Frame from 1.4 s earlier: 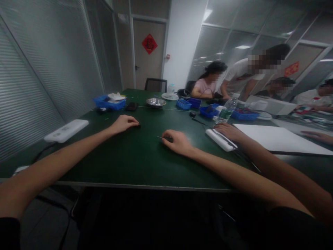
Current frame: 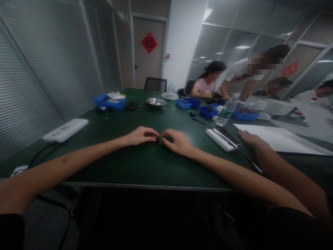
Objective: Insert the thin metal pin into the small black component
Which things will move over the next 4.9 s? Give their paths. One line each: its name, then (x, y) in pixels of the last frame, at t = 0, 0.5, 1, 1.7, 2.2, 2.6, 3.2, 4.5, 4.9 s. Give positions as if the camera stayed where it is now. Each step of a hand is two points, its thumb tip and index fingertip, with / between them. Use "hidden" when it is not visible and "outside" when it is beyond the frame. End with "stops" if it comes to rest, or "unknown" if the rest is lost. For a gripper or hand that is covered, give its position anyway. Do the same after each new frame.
small black component: (158, 139) (157, 140) (137, 123) (129, 120) (128, 120) (134, 122) (157, 140) (156, 138) (157, 137)
left hand: (156, 141)/(160, 137) (155, 140)/(156, 138) (137, 124)/(136, 123) (127, 121)/(129, 118) (128, 121)/(126, 120) (134, 123)/(134, 123) (154, 140)/(156, 138) (155, 138)/(157, 133) (156, 139)/(159, 136)

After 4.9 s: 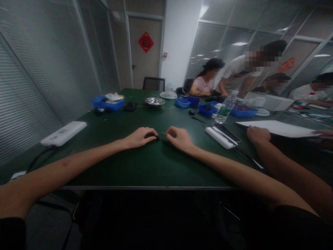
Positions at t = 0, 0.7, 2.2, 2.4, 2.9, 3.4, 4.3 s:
thin metal pin tool: (165, 133) (164, 135) (160, 141) (160, 141) (161, 137) (161, 141) (162, 136)
small black component: (157, 138) (121, 119) (154, 142) (155, 141) stops
left hand: (156, 139)/(159, 137) (122, 118)/(124, 118) (153, 143)/(156, 140) (154, 143)/(157, 140) (155, 144)/(160, 135) (154, 142)/(155, 140) (157, 144)/(161, 137)
right hand: (168, 135)/(167, 135) (167, 136)/(166, 136) (164, 144)/(161, 142) (163, 144)/(161, 142) (164, 140)/(163, 139) (164, 144)/(163, 142) (164, 140)/(163, 139)

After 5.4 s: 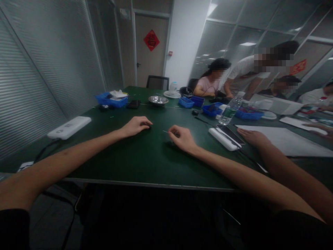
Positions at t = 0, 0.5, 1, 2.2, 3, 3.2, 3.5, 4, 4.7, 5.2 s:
thin metal pin tool: (166, 132) (166, 133) (163, 137) (164, 134) (162, 138) (163, 138) (167, 133) stops
small black component: (150, 126) (126, 116) (149, 130) (159, 141) (159, 139) (160, 140) (160, 141) (165, 130) (142, 127) (133, 122)
left hand: (149, 128)/(152, 126) (125, 116)/(126, 115) (146, 131)/(149, 129) (158, 141)/(164, 134) (157, 140)/(160, 139) (159, 142)/(163, 138) (158, 141)/(162, 134) (163, 132)/(165, 130) (140, 129)/(143, 126) (133, 123)/(134, 120)
right hand: (170, 133)/(169, 134) (169, 134)/(168, 135) (167, 139)/(166, 139) (167, 137)/(166, 137) (166, 142)/(164, 141) (166, 141)/(164, 140) (170, 135)/(169, 135) stops

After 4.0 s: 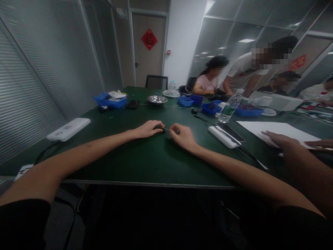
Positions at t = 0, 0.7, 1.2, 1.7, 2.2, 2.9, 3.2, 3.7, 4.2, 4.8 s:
thin metal pin tool: (168, 130) (167, 130) (167, 131) (166, 132) (161, 138) (159, 141) (159, 140) (160, 141) (163, 135) (164, 134)
small black component: (164, 130) (140, 127) (132, 122) (131, 122) (153, 138) (156, 141) (156, 141) (158, 142) (157, 140) (149, 130)
left hand: (162, 132)/(164, 130) (139, 129)/(142, 126) (131, 123)/(133, 121) (131, 123)/(132, 120) (151, 139)/(155, 135) (154, 143)/(156, 140) (154, 143)/(156, 140) (157, 144)/(159, 141) (155, 143)/(157, 139) (147, 132)/(151, 129)
right hand: (171, 131)/(170, 131) (170, 132)/(169, 132) (170, 132)/(168, 133) (169, 133)/(168, 134) (165, 141)/(163, 140) (163, 144)/(160, 142) (162, 144)/(160, 142) (162, 143)/(160, 142) (166, 136)/(165, 136) (167, 136)/(167, 135)

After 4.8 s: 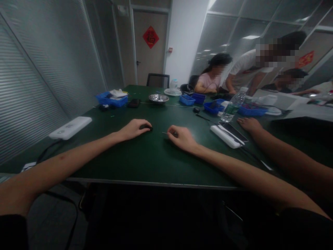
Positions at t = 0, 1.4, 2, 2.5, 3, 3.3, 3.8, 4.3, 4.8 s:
small black component: (151, 129) (126, 116) (125, 116) (125, 116) (125, 115) (125, 115) (140, 124) (156, 138) (157, 139)
left hand: (149, 131)/(152, 128) (127, 117)/(128, 114) (126, 117)/(127, 115) (125, 117)/(127, 115) (124, 116)/(127, 113) (124, 116)/(127, 113) (139, 126)/(141, 120) (154, 140)/(158, 134) (155, 140)/(157, 138)
right hand: (169, 135)/(168, 134) (167, 137)/(167, 137) (167, 138)/(167, 137) (167, 138)/(166, 138) (167, 138)/(167, 138) (167, 138)/(167, 138) (167, 138)/(166, 138) (167, 141)/(165, 139) (166, 141)/(164, 140)

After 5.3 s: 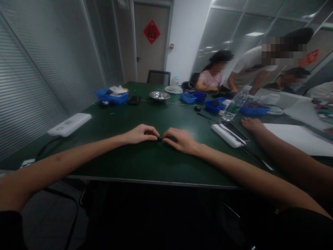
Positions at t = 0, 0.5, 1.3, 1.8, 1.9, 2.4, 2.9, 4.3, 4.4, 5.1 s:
small black component: (159, 139) (159, 140) (160, 140) (159, 143) (159, 144) (159, 140) (151, 134) (123, 115) (124, 116) (157, 138)
left hand: (157, 140)/(160, 138) (158, 141)/(160, 139) (161, 140)/(163, 136) (159, 139)/(162, 136) (160, 142)/(163, 137) (159, 144)/(162, 139) (151, 136)/(152, 133) (123, 116)/(123, 114) (123, 116)/(123, 114) (155, 139)/(158, 136)

